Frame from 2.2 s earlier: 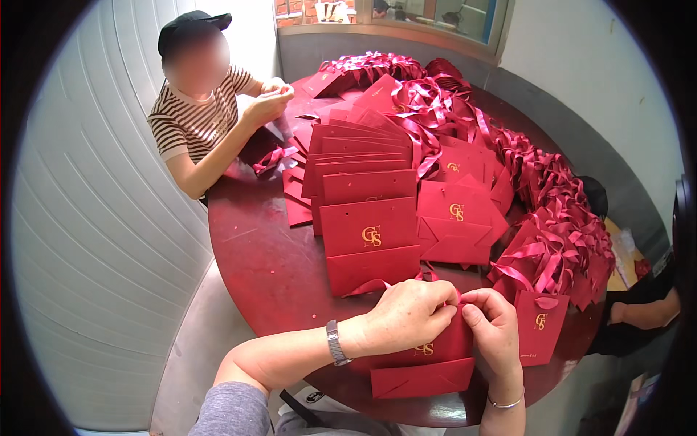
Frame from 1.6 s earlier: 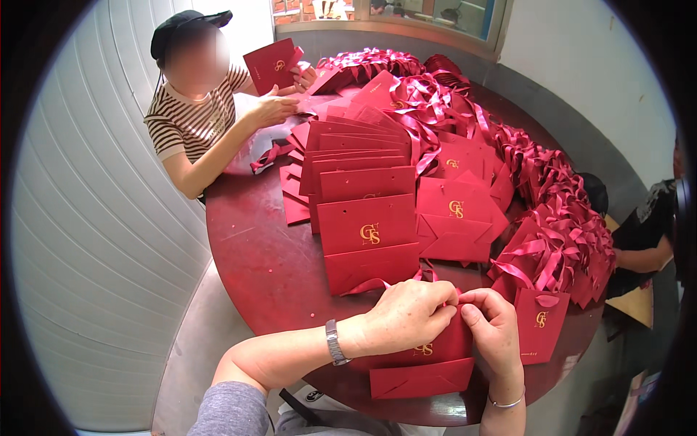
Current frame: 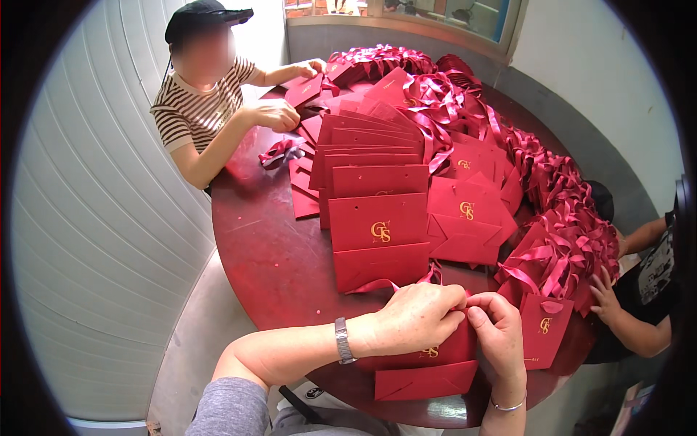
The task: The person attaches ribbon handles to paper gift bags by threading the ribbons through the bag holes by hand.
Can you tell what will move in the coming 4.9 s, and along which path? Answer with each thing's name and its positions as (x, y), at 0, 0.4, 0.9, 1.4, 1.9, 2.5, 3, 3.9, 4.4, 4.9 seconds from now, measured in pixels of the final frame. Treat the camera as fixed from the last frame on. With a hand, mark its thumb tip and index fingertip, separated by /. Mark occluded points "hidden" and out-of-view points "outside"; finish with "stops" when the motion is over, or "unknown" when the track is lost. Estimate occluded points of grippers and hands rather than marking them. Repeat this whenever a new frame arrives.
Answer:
red gift bag with ribbon handles: (427, 360) (428, 358) (433, 359) (426, 349) (478, 318) (457, 337) (454, 341) (452, 350) (448, 354) (450, 345)
left hand: (457, 313)/(455, 307) (458, 313)/(457, 306) (461, 315)/(460, 306) (452, 309)/(454, 301) (449, 288)/(457, 240) (458, 287)/(467, 278) (455, 276)/(461, 275) (461, 326)/(477, 299) (459, 329)/(473, 303) (457, 320)/(469, 290)

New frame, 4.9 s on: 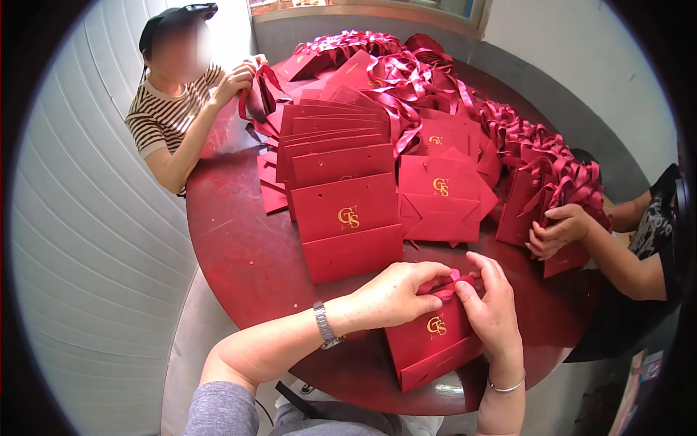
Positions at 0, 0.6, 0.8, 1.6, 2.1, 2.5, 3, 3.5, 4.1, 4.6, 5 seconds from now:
red gift bag with ribbon handles: (436, 330) (439, 327) (481, 305) (519, 281) (545, 324) (517, 329) (540, 362) (450, 344) (459, 308) (568, 342) (501, 344)
left hand: (440, 304)/(450, 271) (442, 298)/(451, 267) (435, 256)/(439, 224) (340, 74)/(362, 75) (450, 243)/(445, 218) (395, 260)/(405, 238) (177, 298)/(187, 284) (210, 300)/(223, 285) (308, 269)/(320, 253) (435, 306)/(441, 294) (445, 305)/(448, 296)
right hand: (465, 282)/(471, 256) (461, 280)/(464, 263) (523, 264)/(521, 245) (551, 260)/(540, 239) (567, 271)/(553, 259) (531, 262)/(518, 248) (496, 291)/(486, 285) (469, 291)/(460, 278) (490, 256)/(481, 249) (600, 320)/(599, 305) (549, 322)/(548, 309)

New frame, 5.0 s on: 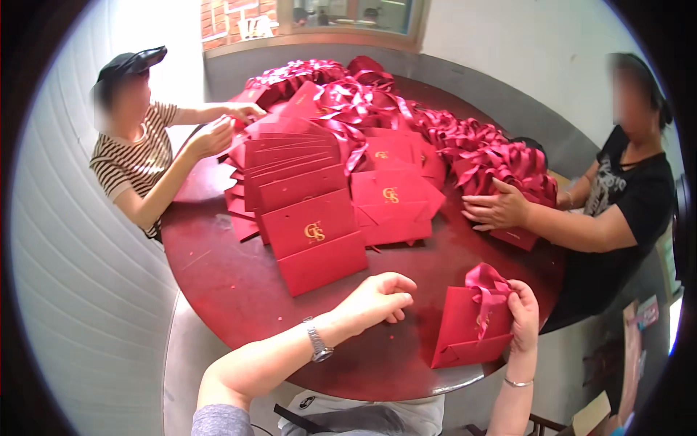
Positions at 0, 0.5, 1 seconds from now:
red gift bag with ribbon handles: (475, 324) (517, 320) (554, 314)
right hand: (515, 293)/(511, 283) (588, 331)/(585, 306) (566, 332)/(569, 303)

